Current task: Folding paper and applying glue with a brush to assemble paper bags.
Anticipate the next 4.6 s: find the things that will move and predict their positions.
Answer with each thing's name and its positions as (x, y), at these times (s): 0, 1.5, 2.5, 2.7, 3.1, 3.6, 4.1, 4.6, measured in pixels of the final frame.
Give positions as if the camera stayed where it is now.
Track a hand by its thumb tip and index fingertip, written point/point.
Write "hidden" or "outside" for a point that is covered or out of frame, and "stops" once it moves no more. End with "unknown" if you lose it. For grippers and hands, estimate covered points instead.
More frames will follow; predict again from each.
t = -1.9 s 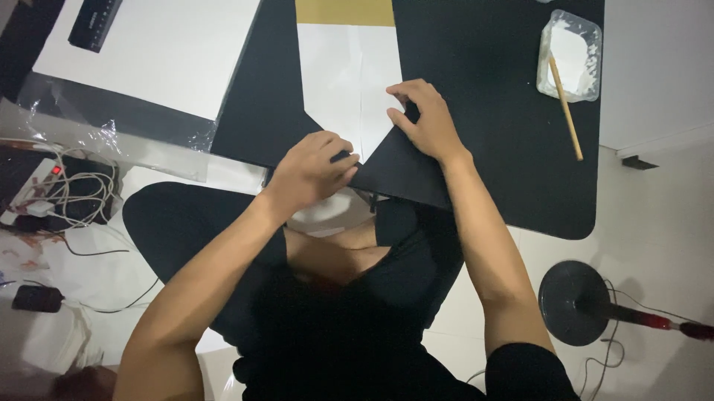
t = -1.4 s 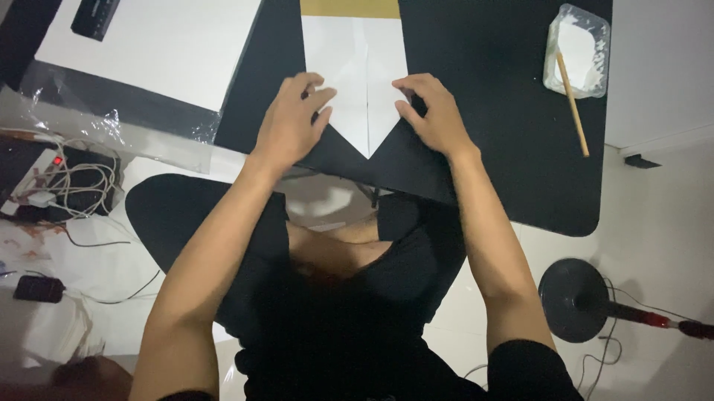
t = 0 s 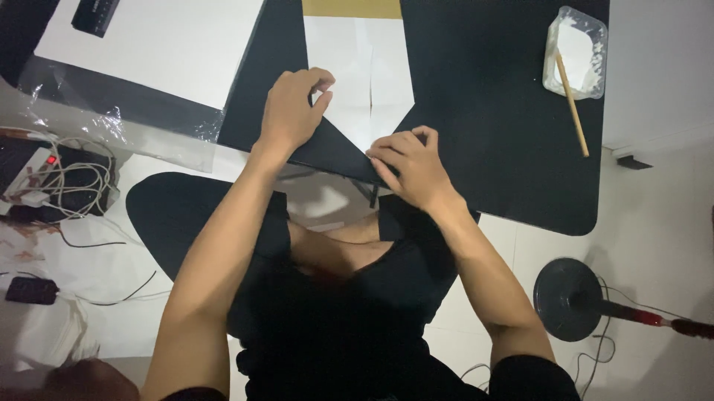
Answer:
left hand: (325, 96)/(330, 80) (324, 93)/(313, 98) (323, 94)/(332, 78) (324, 92)/(332, 78) (324, 94)/(332, 79) (325, 90)/(330, 80) (331, 83)/(331, 74) (335, 77)/(337, 70)
right hand: (375, 161)/(370, 156) (366, 58)/(362, 52) (401, 85)/(398, 79) (397, 81)/(396, 74) (382, 58)/(380, 52) (394, 69)/(389, 56) (388, 91)/(392, 76) (390, 83)/(391, 79)

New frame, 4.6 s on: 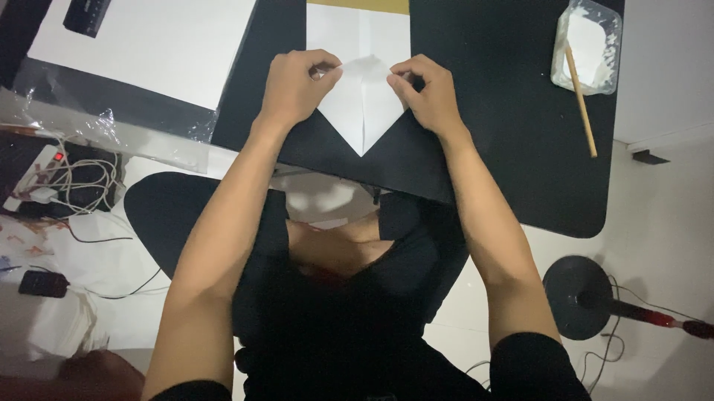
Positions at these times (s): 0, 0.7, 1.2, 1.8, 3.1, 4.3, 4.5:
left hand: (335, 73)/(337, 66) (343, 128)/(342, 127) (352, 148)/(352, 147) (334, 77)/(336, 69) (382, 72)/(383, 72) (342, 79)/(340, 70) (349, 74)/(347, 66)

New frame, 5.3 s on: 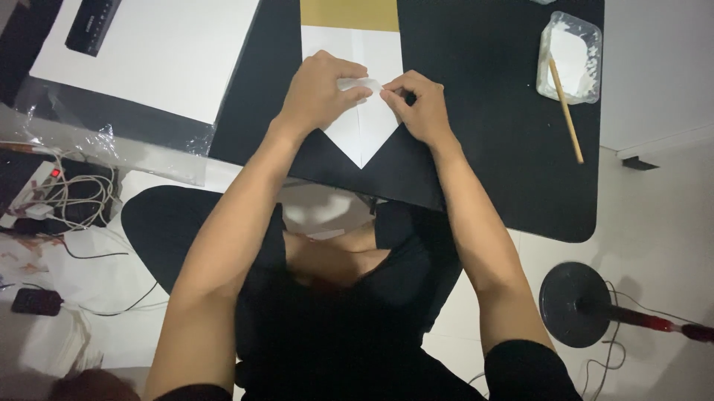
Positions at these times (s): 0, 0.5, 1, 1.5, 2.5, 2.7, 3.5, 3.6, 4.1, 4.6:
left hand: (363, 95)/(361, 73) (368, 79)/(368, 73) (325, 92)/(332, 80) (328, 91)/(337, 86) (339, 106)/(348, 111) (341, 107)/(351, 113) (340, 107)/(347, 113) (336, 104)/(347, 102) (337, 98)/(336, 92) (326, 112)/(333, 105)
right hand: (384, 97)/(386, 92) (383, 96)/(384, 92) (385, 95)/(385, 89) (385, 103)/(377, 96) (381, 122)/(371, 121) (377, 124)/(363, 121) (381, 135)/(362, 129) (380, 135)/(361, 128) (497, 136)/(520, 122) (537, 110)/(579, 88)

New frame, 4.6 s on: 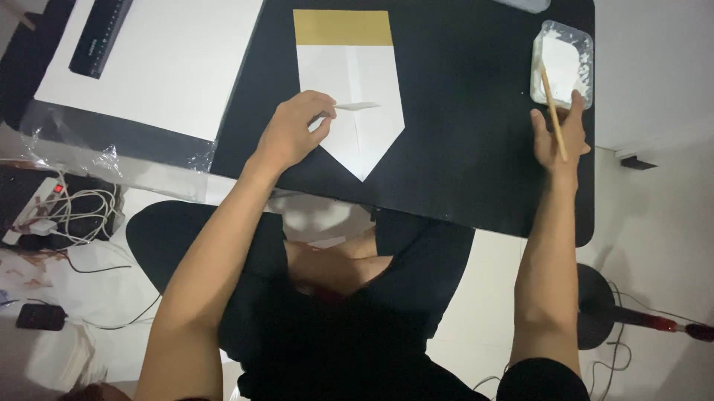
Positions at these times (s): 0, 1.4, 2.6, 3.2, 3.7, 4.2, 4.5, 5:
wooden glue brush: (552, 109) (628, 99) (618, 103) (470, 148) (422, 152) (421, 149) stops
left hand: (324, 124)/(331, 116) (324, 117)/(331, 100) (324, 117)/(332, 97) (326, 119)/(334, 97) (327, 118)/(334, 93) (328, 121)/(334, 86) stops
right hand: (535, 115)/(575, 93) (622, 85)/(615, 82) (629, 105)/(616, 101) (482, 155)/(484, 146) (428, 155)/(434, 146) stops

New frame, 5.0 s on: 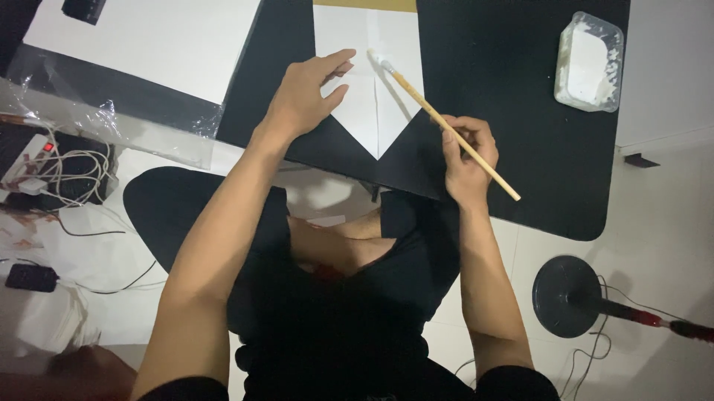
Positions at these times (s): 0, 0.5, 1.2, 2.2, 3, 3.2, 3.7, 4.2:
right hand: (443, 131)/(452, 123) (447, 131)/(452, 123) (435, 135)/(441, 127) (453, 134)/(451, 124) (443, 138)/(438, 127) (447, 135)/(446, 125) (449, 135)/(447, 124) (437, 137)/(432, 128)

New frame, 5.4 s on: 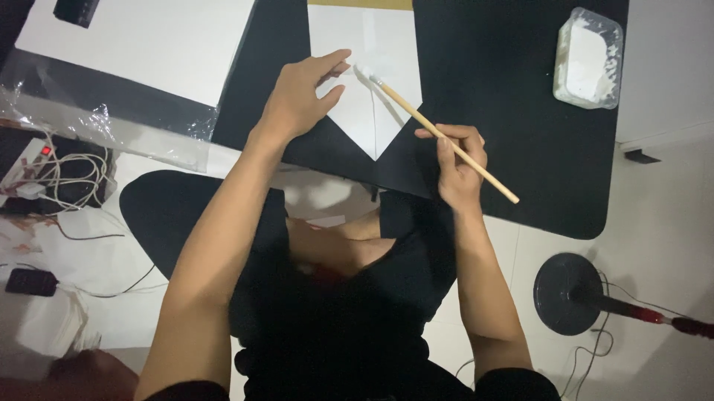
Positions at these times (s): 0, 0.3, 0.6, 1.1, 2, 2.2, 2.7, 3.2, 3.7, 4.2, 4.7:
wooden glue brush: (437, 134) (453, 125) (454, 124) (454, 126) (458, 126) (459, 127) (442, 130) (446, 129) (436, 133) (445, 127) (437, 132)
right hand: (438, 138)/(436, 127) (461, 137)/(461, 124) (462, 136)/(463, 124) (462, 137)/(460, 127) (460, 138)/(460, 128) (459, 138)/(465, 127) (443, 138)/(446, 126) (444, 137)/(452, 127) (432, 137)/(435, 130) (443, 135)/(450, 126) (433, 138)/(437, 131)

